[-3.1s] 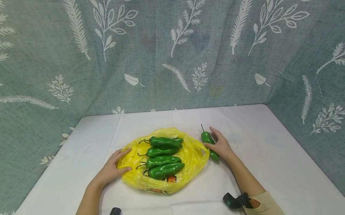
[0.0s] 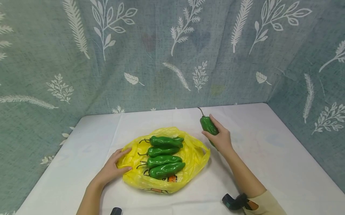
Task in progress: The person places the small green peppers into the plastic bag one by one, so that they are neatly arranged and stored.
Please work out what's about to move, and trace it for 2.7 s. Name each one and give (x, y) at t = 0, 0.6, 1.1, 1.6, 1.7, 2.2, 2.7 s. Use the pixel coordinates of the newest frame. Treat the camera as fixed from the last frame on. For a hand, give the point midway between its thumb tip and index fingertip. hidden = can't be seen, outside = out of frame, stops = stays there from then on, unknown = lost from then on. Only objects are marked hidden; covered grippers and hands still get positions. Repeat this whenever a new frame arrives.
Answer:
small green pepper: (210, 128) (200, 127) (188, 130) (175, 137) (172, 140) (166, 147) hidden
right hand: (200, 123) (189, 123) (177, 128) (165, 138) (164, 140) (157, 147) unknown

